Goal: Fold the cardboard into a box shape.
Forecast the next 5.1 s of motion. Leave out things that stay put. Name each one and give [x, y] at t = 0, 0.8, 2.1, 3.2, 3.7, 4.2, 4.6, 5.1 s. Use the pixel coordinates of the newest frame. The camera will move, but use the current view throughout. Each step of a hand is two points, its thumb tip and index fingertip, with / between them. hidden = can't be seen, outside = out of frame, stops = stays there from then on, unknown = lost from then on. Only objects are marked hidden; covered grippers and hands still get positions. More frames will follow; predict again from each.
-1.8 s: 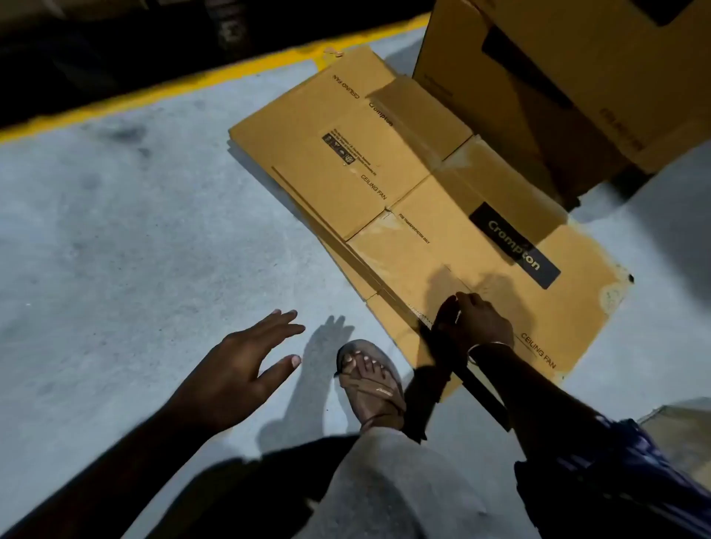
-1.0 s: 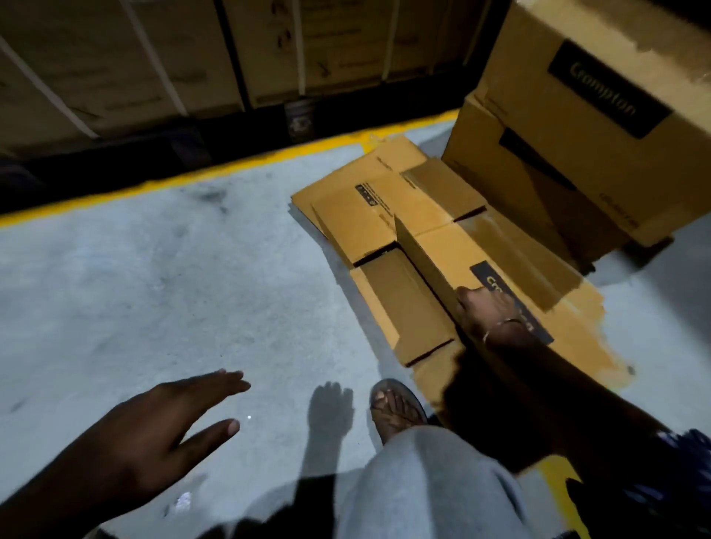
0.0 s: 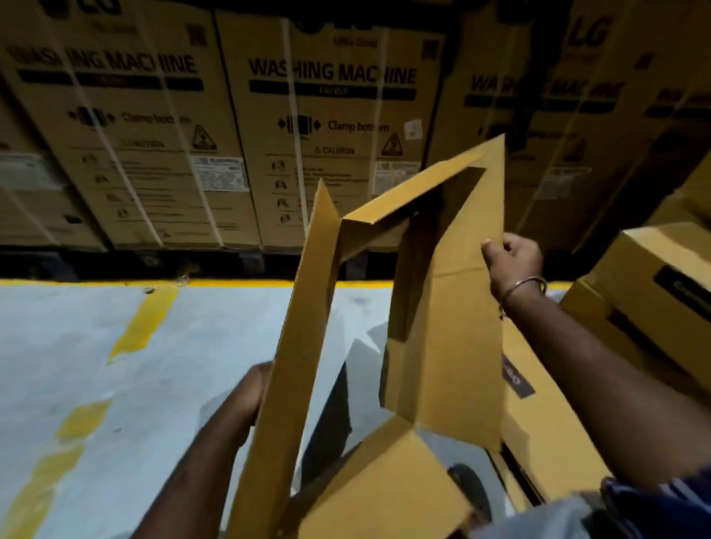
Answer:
brown cardboard box: [383, 345] [369, 392] [350, 371] [353, 369] [363, 371] [358, 375] [358, 372] [363, 386]
left hand: [289, 356]/[298, 378] [289, 372]/[277, 377] [277, 369]/[262, 353] [294, 372]/[287, 352] [347, 413]/[339, 383] [342, 438]/[341, 409] [339, 440]/[291, 411] [341, 471]/[296, 446]
right hand: [485, 240]/[484, 255] [449, 362]/[452, 349] [378, 417]/[377, 409] [359, 337]/[361, 299] [366, 320]/[365, 293] [384, 372]/[387, 359] [381, 429]/[428, 386] [390, 451]/[429, 421]

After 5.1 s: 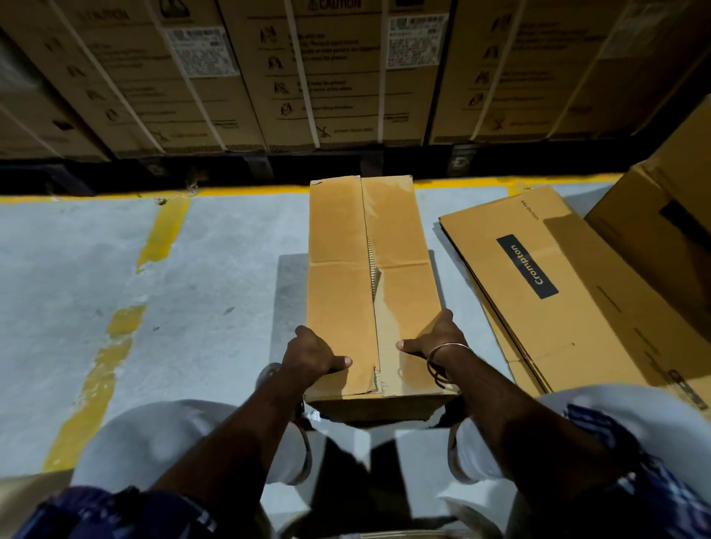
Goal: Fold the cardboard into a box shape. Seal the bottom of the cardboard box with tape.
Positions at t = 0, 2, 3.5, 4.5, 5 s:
left hand: [350, 361]/[308, 341] outside outside unknown
right hand: [398, 344]/[439, 319] outside outside outside [7, 389]/outside

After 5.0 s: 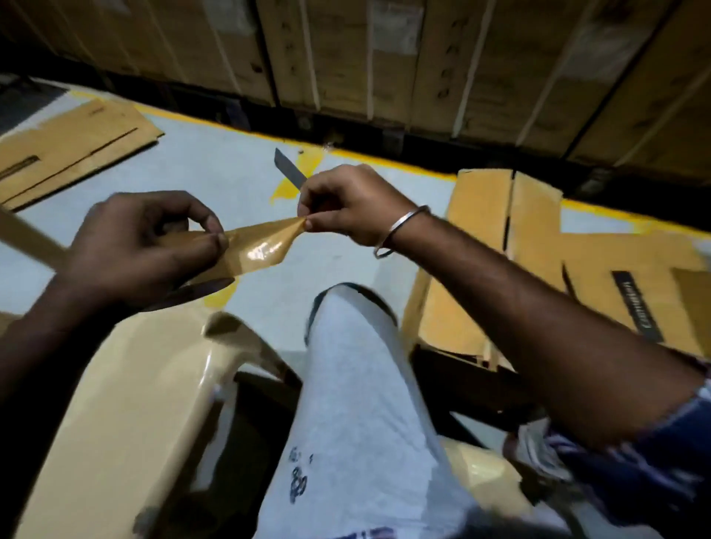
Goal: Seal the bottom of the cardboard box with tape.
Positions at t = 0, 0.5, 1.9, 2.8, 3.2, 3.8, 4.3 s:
roll of brown packing tape: [187, 272] [507, 216] [505, 244] [516, 219] [511, 204] stops
cutter blade with tape-wrapped handle: [295, 176] [608, 159] [599, 206] [526, 137] [506, 147] [511, 153] [515, 159]
left hand: [228, 242]/[224, 237] [542, 198]/[528, 197] [535, 219]/[521, 221] [520, 231]/[513, 220] [511, 215]/[508, 208] stops
right hand: [310, 227]/[308, 220] [599, 205]/[589, 189] [585, 229]/[580, 204] [530, 161]/[517, 152] [509, 167]/[499, 161] [494, 179]/[498, 180] [515, 174]/[505, 168]

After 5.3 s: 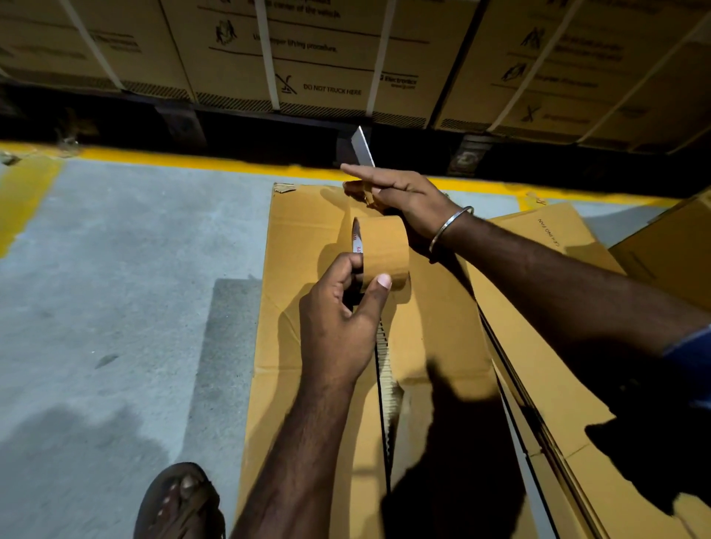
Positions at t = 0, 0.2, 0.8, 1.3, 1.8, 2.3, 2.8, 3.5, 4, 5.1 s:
brown cardboard box: [383, 378] [383, 378] [383, 378] [383, 378] [383, 378] [383, 378] [379, 394] [385, 351] [367, 357] [372, 353]
roll of brown packing tape: [381, 253] [381, 252] [384, 253] [385, 259] [409, 329] [422, 331] [387, 313] [380, 271] [356, 293] [378, 336]
cutter blade with tape-wrapped handle: [364, 159] [371, 181] [364, 165] [372, 166] [408, 206] [463, 232] [494, 261] [468, 220] [436, 266] [356, 211]
left hand: [385, 274]/[378, 270] [385, 271]/[385, 269] [386, 272]/[386, 267] [392, 274]/[396, 272] [413, 339]/[414, 354] [428, 339]/[416, 368] [400, 314]/[386, 340] [386, 265]/[379, 299] [368, 287]/[358, 315] [377, 315]/[391, 331]
right hand: [378, 195]/[351, 174] [373, 196]/[358, 142] [368, 195]/[399, 138] [373, 193]/[367, 195] [400, 227]/[395, 228] [449, 251]/[444, 251] [473, 274]/[473, 262] [451, 235]/[442, 238] [423, 280]/[416, 280] [351, 228]/[349, 230]

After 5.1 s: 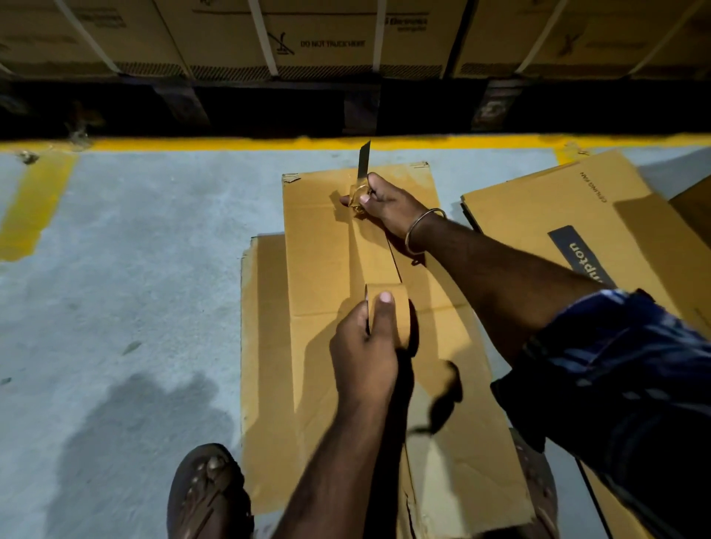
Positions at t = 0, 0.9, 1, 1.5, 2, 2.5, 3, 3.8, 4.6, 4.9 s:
brown cardboard box: [389, 328] [389, 328] [389, 328] [389, 328] [389, 328] [389, 328] [393, 305] [388, 255] stops
roll of brown packing tape: [388, 316] [394, 314] [399, 335] [423, 467] [424, 491] outside [408, 536] [389, 468] [387, 473] [391, 482]
cutter blade with tape-wrapped handle: [362, 178] [389, 237] [386, 239] [405, 320] [419, 359] [416, 373] [425, 445] [419, 303] [410, 395] [410, 430]
left hand: [385, 292]/[403, 309] [397, 287]/[401, 319] [405, 304]/[413, 327] [425, 424]/[417, 435] [432, 448]/[401, 452] outside [409, 498]/[358, 463] [398, 446]/[384, 429] [396, 446]/[386, 437] [397, 452]/[390, 447]
right hand: [358, 198]/[356, 200] [382, 260]/[378, 264] [381, 257]/[377, 263] [402, 343]/[392, 342] [412, 386]/[409, 382] [409, 401]/[408, 398] [423, 470]/[425, 458] [416, 325]/[410, 326] [419, 412]/[417, 399] [424, 444]/[419, 424]

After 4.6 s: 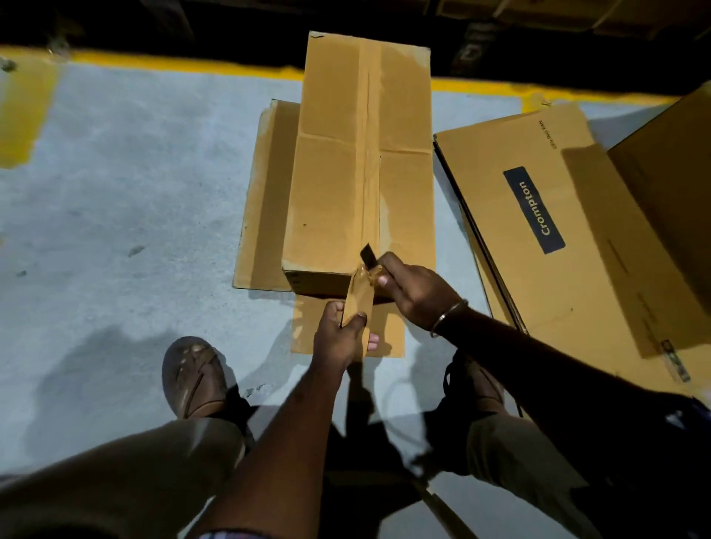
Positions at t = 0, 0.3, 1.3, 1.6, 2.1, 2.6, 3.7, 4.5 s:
roll of brown packing tape: [354, 332] [357, 335] [358, 338] [359, 339] [357, 339] [314, 367] [258, 259] [333, 273]
cutter blade with tape-wrapped handle: [373, 266] [372, 292] [363, 286] [368, 300] [366, 299] [373, 307] [377, 228] [384, 237]
left hand: [362, 313]/[355, 309] [363, 315]/[357, 313] [364, 314]/[358, 312] [364, 315]/[356, 313] [360, 313]/[354, 313] [318, 344]/[308, 344] [296, 267]/[287, 240] [351, 289]/[346, 216]
right hand: [379, 276]/[378, 269] [381, 299]/[379, 291] [384, 301]/[384, 275] [388, 298]/[384, 291] [390, 310]/[385, 296] [387, 316]/[381, 307] [381, 248]/[376, 238] [363, 261]/[373, 247]

